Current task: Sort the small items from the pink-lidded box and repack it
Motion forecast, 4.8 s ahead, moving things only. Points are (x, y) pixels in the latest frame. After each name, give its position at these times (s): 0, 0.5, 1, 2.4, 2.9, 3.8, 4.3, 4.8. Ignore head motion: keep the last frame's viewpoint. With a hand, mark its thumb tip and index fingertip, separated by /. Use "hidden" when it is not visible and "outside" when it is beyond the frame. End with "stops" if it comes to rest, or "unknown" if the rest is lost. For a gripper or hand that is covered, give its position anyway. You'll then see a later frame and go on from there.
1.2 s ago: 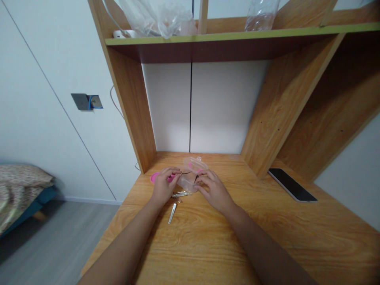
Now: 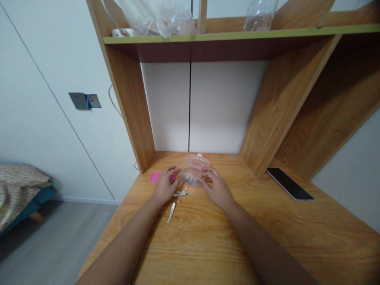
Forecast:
silver hair clip: (180, 194) (180, 194) (180, 194) (180, 197) (180, 195) (187, 187) (184, 180) (174, 171)
left hand: (179, 177)/(181, 171) (181, 179)/(183, 175) (179, 176)/(180, 171) (175, 176)/(177, 175) (176, 176)/(177, 176) (178, 175)/(180, 177) (186, 183)/(185, 190) (178, 173)/(180, 177)
right hand: (202, 180)/(200, 179) (203, 180)/(201, 176) (203, 180)/(201, 173) (190, 198)/(186, 197) (188, 197)/(185, 196) (191, 188)/(187, 187) (193, 188)/(188, 186) (183, 205)/(175, 204)

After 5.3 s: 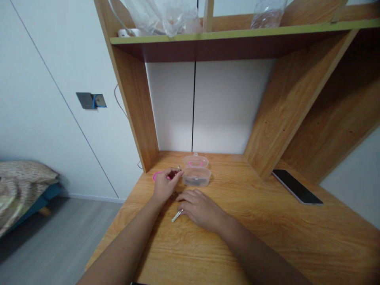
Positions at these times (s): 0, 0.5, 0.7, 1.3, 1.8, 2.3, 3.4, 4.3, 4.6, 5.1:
silver hair clip: (178, 169) (182, 171) (185, 171) (188, 173) (191, 174) (192, 174) (196, 181) (188, 172) stops
silver hair clip: (177, 215) (194, 182) (196, 182) (203, 183) (203, 176) (200, 174) (206, 171) (200, 173) stops
left hand: (182, 172)/(181, 173) (185, 175)/(182, 177) (186, 177)/(186, 176) (192, 182)/(190, 177) (193, 183)/(190, 183) (193, 184)/(191, 187) (194, 187)/(192, 189) (190, 180)/(189, 184) stops
right hand: (180, 213)/(178, 211) (198, 184)/(195, 183) (198, 184)/(197, 182) (200, 183)/(205, 186) (200, 180)/(197, 178) (199, 180)/(197, 184) (202, 177)/(201, 182) (198, 181)/(197, 184) stops

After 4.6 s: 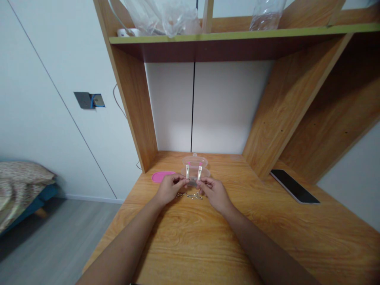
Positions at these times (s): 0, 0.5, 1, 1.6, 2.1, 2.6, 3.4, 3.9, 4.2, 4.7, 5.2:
gold ornamental hair clip: (181, 195) (181, 195) (181, 195) (181, 195) (182, 194) (184, 182) (186, 175) (183, 173) (176, 169) (176, 170) (186, 180)
gold ornamental hair clip: (195, 196) (195, 196) (195, 196) (195, 196) (195, 196) (196, 194) (198, 214) (198, 214) (195, 212) (194, 185) (194, 185)
left hand: (189, 180)/(189, 184) (187, 178)/(187, 183) (186, 175)/(185, 185) (181, 187)/(180, 189) (183, 196)/(185, 197) (188, 185)/(184, 186) (184, 177)/(176, 178) (186, 175)/(185, 176) (178, 168)/(183, 176) (172, 166)/(179, 182) (184, 175)/(185, 194)
right hand: (197, 182)/(196, 184) (198, 180)/(197, 184) (203, 176)/(198, 183) (195, 188)/(193, 190) (192, 198)/(189, 197) (195, 191)/(195, 191) (197, 185)/(201, 185) (193, 229)/(192, 210) (193, 219)/(194, 211) (197, 183)/(194, 185) (198, 182)/(192, 183)

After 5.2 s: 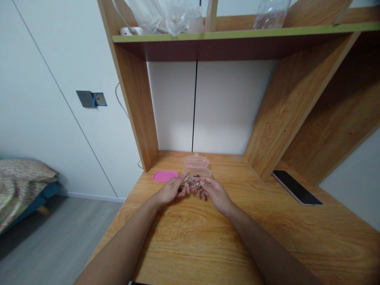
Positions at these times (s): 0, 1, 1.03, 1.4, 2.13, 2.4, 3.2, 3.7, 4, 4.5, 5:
gold ornamental hair clip: (187, 180) (180, 168) (180, 167) (183, 169) (187, 173) (187, 174) (189, 179) (188, 183) (188, 179) (188, 175) (186, 172)
gold ornamental hair clip: (195, 184) (197, 183) (197, 184) (200, 178) (200, 178) (200, 177) (198, 178) (200, 179) (203, 176) (203, 175) (202, 171)
left hand: (185, 174)/(187, 194) (184, 173)/(179, 183) (184, 173)/(179, 183) (188, 176)/(187, 188) (190, 180)/(186, 193) (190, 180)/(186, 194) (192, 183)/(191, 191) (185, 189)/(186, 190) (186, 183)/(184, 184) (189, 177)/(190, 180) (191, 180)/(190, 180)
right hand: (199, 181)/(194, 183) (194, 191)/(193, 189) (194, 191)/(193, 187) (198, 184)/(194, 186) (197, 182)/(195, 190) (195, 183)/(194, 191) (196, 185)/(193, 183) (197, 185)/(194, 179) (201, 181)/(198, 183) (203, 178)/(198, 180) (203, 177)/(202, 172)

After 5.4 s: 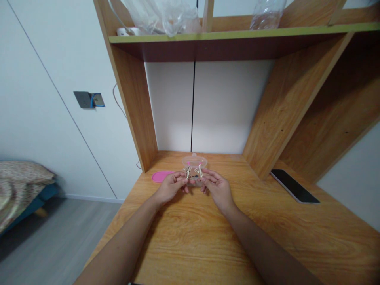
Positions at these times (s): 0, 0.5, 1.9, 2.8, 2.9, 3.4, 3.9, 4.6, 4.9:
pink oval tray: (163, 177) (163, 177) (163, 177) (167, 176) (168, 176) (176, 166) (196, 169) stops
left hand: (190, 179)/(189, 180) (187, 174)/(182, 170) (169, 192)/(171, 191) (169, 181)/(168, 169) (170, 180)/(167, 168) (179, 174)/(171, 156) (185, 179)/(186, 169) (184, 182)/(188, 173) (184, 181)/(188, 172)
right hand: (201, 178)/(202, 172) (206, 173)/(212, 175) (211, 172)/(208, 176) (209, 173)/(206, 177) (209, 173)/(206, 177) (201, 180)/(202, 176) (204, 177)/(202, 172) (205, 177)/(202, 172) (202, 181)/(202, 170)

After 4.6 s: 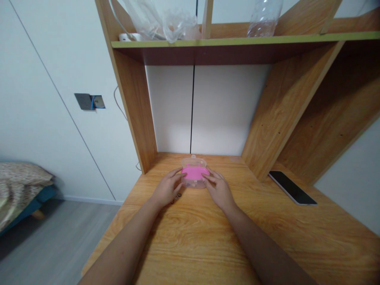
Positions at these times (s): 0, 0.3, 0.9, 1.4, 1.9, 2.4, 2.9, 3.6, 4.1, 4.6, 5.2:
pink oval tray: (195, 173) (195, 173) (194, 174) (198, 174) (199, 184) (199, 178) (197, 178) (197, 178) (195, 176) stops
left hand: (183, 183)/(187, 175) (183, 182)/(187, 174) (185, 182)/(186, 171) (186, 183)/(186, 168) (184, 184)/(186, 171) (187, 185)/(188, 173) (187, 185)/(189, 173) (188, 186)/(189, 173) (186, 181)/(187, 174) (187, 180)/(188, 175) (171, 174)/(173, 173)
right hand: (204, 179)/(201, 174) (202, 182)/(201, 172) (203, 180)/(200, 173) (212, 173)/(210, 170) (210, 175)/(211, 173) (212, 174)/(212, 173) (211, 175)/(209, 174) (207, 175)/(203, 171) (201, 178)/(201, 168) (200, 179)/(200, 170) (203, 177)/(202, 169)

